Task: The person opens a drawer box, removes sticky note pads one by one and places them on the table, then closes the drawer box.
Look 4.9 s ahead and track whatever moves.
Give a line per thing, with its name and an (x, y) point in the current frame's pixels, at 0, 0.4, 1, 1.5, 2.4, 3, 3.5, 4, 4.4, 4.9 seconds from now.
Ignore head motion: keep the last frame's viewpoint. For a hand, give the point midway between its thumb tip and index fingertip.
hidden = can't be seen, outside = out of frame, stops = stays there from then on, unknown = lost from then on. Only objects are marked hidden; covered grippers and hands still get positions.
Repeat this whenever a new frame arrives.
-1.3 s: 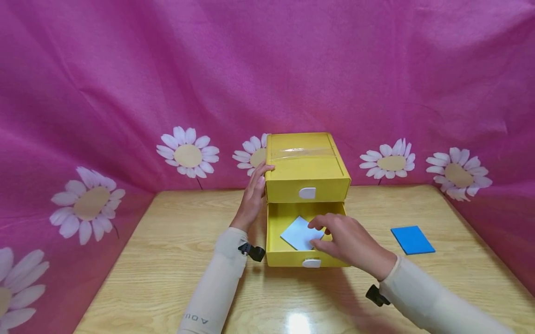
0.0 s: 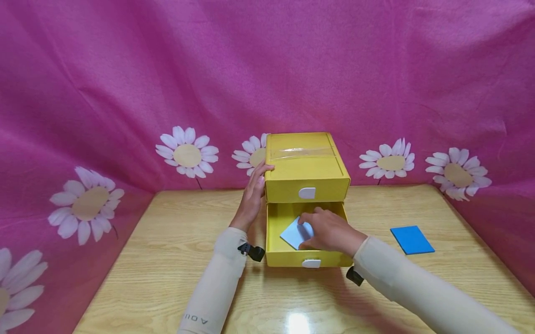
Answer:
light blue sticky note pad: (298, 234) (297, 234) (297, 234) (297, 233) (298, 231) (299, 229) (301, 224) (308, 224) (314, 223) (326, 223)
right hand: (302, 234) (301, 234) (301, 234) (302, 234) (302, 234) (302, 231) (305, 229) (311, 227) (316, 227) (327, 229)

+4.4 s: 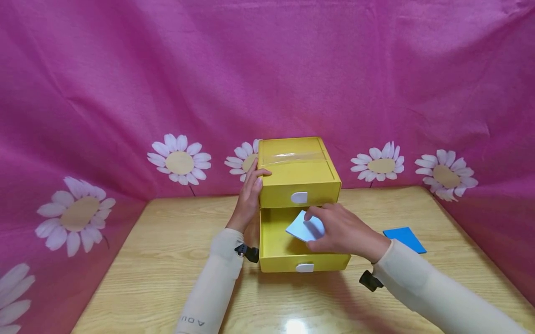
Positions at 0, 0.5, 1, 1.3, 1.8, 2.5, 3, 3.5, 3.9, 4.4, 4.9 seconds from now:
light blue sticky note pad: (306, 227) (317, 227) (332, 225) (341, 224) (359, 222) (369, 218) (370, 222) (369, 226) (370, 231) (373, 235) (373, 238)
right hand: (308, 231) (320, 233) (332, 232) (341, 230) (359, 229) (367, 225) (367, 226) (369, 230) (371, 232) (376, 235) (377, 237)

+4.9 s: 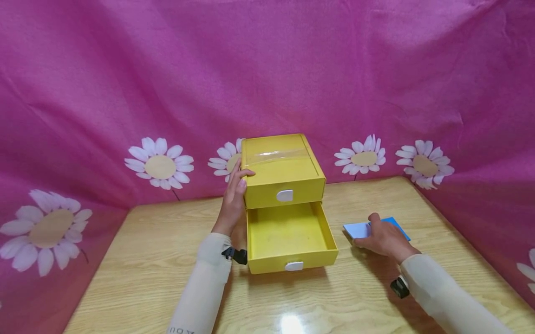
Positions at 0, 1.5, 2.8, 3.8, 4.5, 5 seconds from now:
right hand: (363, 229) (355, 240) (351, 227) (331, 233) (314, 255) (307, 262)

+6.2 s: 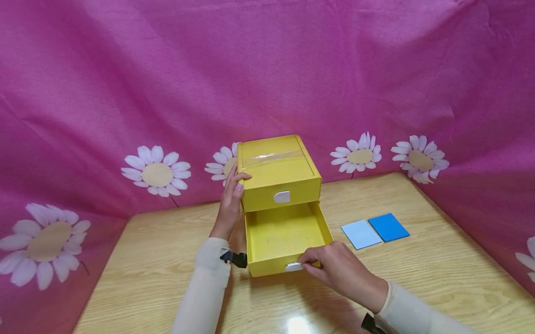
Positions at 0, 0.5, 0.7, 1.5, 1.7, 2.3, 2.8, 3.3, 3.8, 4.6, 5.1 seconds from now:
yellow drawer with white tab handle: (288, 241) (288, 239) (288, 238) (286, 232) (285, 231) (285, 226) (284, 225) (283, 222) (284, 219) stops
right hand: (302, 262) (302, 257) (302, 254) (298, 240) (296, 237) (294, 230) (294, 226) (292, 220) (291, 217) stops

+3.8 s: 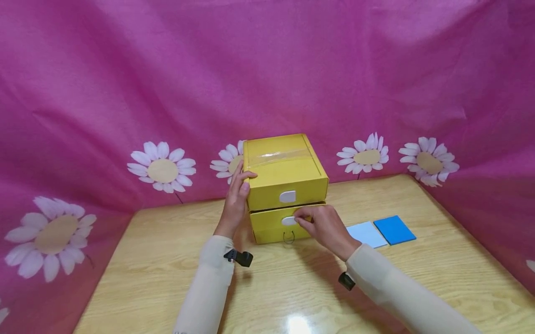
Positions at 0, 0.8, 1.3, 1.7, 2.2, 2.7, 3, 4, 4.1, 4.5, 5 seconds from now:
right hand: (296, 217) (296, 214) (295, 213) (295, 213) (296, 216) (296, 226) (295, 236) stops

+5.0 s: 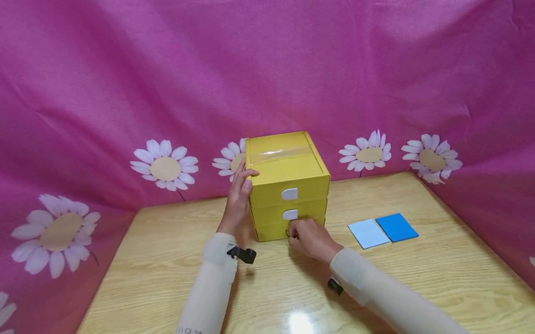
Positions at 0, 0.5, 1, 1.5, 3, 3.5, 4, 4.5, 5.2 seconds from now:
yellow drawer with wire loop handle: (288, 231) (288, 233) (287, 234) (289, 236) (293, 244) (294, 246) (294, 248) stops
right hand: (295, 235) (295, 237) (295, 240) (296, 244) (300, 262) (301, 265) (301, 270) (303, 273) (304, 279)

